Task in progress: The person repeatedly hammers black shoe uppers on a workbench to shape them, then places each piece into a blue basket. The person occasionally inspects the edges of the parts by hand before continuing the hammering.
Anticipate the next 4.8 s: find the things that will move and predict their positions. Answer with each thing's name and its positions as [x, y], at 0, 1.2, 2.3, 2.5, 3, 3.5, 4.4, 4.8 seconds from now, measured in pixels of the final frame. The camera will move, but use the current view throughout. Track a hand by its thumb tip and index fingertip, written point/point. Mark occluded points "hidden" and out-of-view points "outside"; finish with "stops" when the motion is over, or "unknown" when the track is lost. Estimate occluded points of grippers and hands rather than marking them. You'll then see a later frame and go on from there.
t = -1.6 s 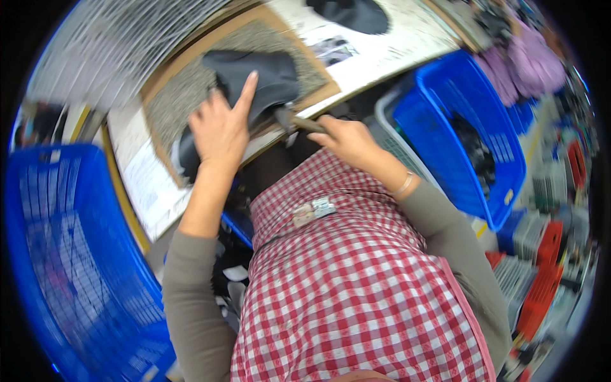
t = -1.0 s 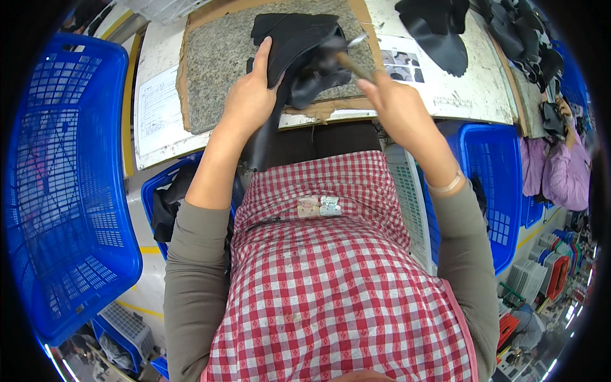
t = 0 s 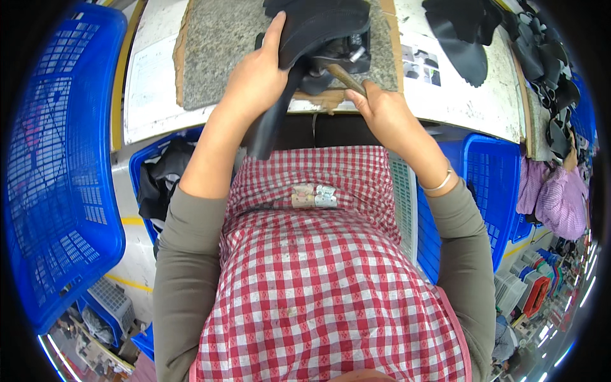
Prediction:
black leather shoe upper: [305, 43] [294, 47] [314, 205] [320, 206] [337, 183] [341, 206] [352, 181] [353, 185]
wooden-handled hammer: [344, 76] [397, 45] [412, 112] stops
left hand: [292, 56]/[280, 18] [270, 45]/[257, 28] [316, 190]/[317, 173] [315, 196]/[314, 182] [313, 254]/[321, 236] [334, 205]/[334, 196] [330, 255]/[341, 240] [330, 243]/[343, 238]
right hand: [352, 87]/[371, 93] [397, 61]/[408, 61] [338, 194]/[342, 168] [339, 199]/[344, 175] [355, 242]/[353, 240] [356, 209]/[365, 189] [367, 247]/[368, 253] [366, 241]/[374, 249]

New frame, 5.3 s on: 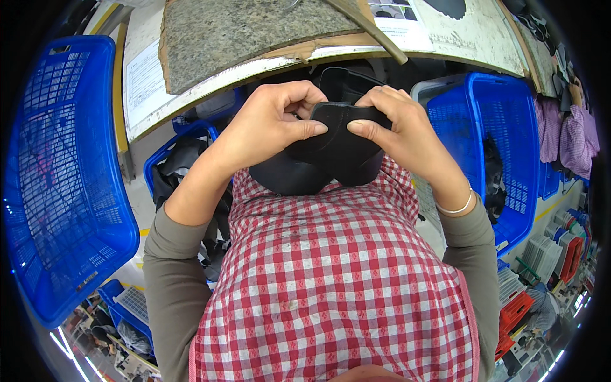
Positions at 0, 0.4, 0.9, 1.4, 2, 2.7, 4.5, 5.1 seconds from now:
black leather shoe upper: [329, 143] [320, 143] [318, 146] [327, 131] [330, 132] [334, 128] [330, 133] [330, 133]
left hand: [324, 130]/[326, 115] [339, 90]/[337, 99] [337, 102]/[332, 110] [335, 91]/[343, 97] [334, 107]/[331, 112] [332, 121]/[339, 104] [328, 115]/[331, 112] [329, 109]/[331, 112]
right hand: [350, 130]/[360, 113] [349, 120]/[358, 101] [350, 129]/[362, 114] [366, 115]/[371, 103] [360, 124]/[365, 106] [359, 112]/[366, 97] [357, 124]/[364, 108] [353, 124]/[360, 109]

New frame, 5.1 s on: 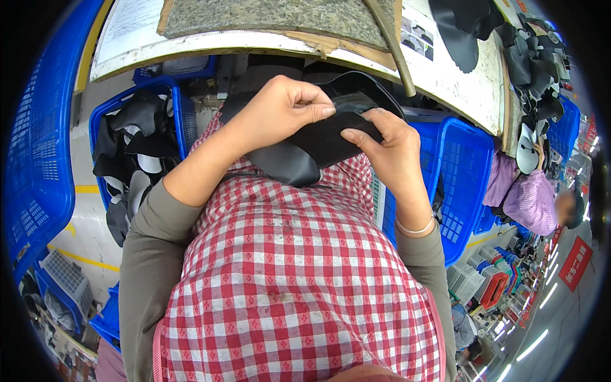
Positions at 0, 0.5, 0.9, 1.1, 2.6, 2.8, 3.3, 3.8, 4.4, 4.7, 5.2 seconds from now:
black leather shoe upper: [322, 136] [322, 135] [324, 138] [325, 137] [326, 133] [326, 130] [329, 125] [349, 95] [335, 79] [310, 102] outside
left hand: [332, 114]/[329, 115] [334, 112]/[327, 118] [327, 123]/[334, 117] [325, 126]/[334, 113] [329, 116]/[336, 107] [333, 114]/[339, 104] [346, 102]/[348, 96] [312, 159]/[332, 145] [317, 162]/[339, 152] [299, 135]/[311, 124] [279, 8]/outside
right hand: [346, 135]/[358, 123] [345, 136]/[355, 120] [346, 132]/[358, 120] [347, 131]/[359, 119] [346, 121]/[369, 112] [344, 119]/[368, 109] [344, 110]/[368, 99] [374, 166]/[381, 175] [373, 166]/[385, 175] [333, 141]/[353, 132] [300, 45]/[306, 26]

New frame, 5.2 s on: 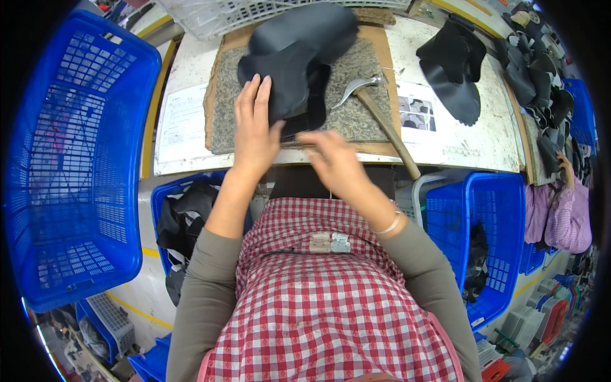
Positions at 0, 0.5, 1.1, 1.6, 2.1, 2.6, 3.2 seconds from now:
black leather shoe upper: [294, 65] [327, 69] [336, 72] [223, 136] [161, 299] [192, 243] hidden
wooden-handled hammer: [380, 118] [403, 114] [358, 77] [338, 139] [323, 121] [325, 82] [327, 96]
left hand: [286, 119]/[270, 75] [284, 80]/[307, 55] [300, 63]/[311, 46] [192, 174]/[178, 142] [181, 321]/[163, 307] [213, 251]/[200, 238] [173, 179]/[170, 168]
right hand: [309, 148]/[309, 132] [414, 129]/[414, 116] [362, 102]/[378, 97] [348, 152]/[358, 156] [337, 140]/[346, 149] [336, 106]/[335, 85] [438, 96]/[450, 86]

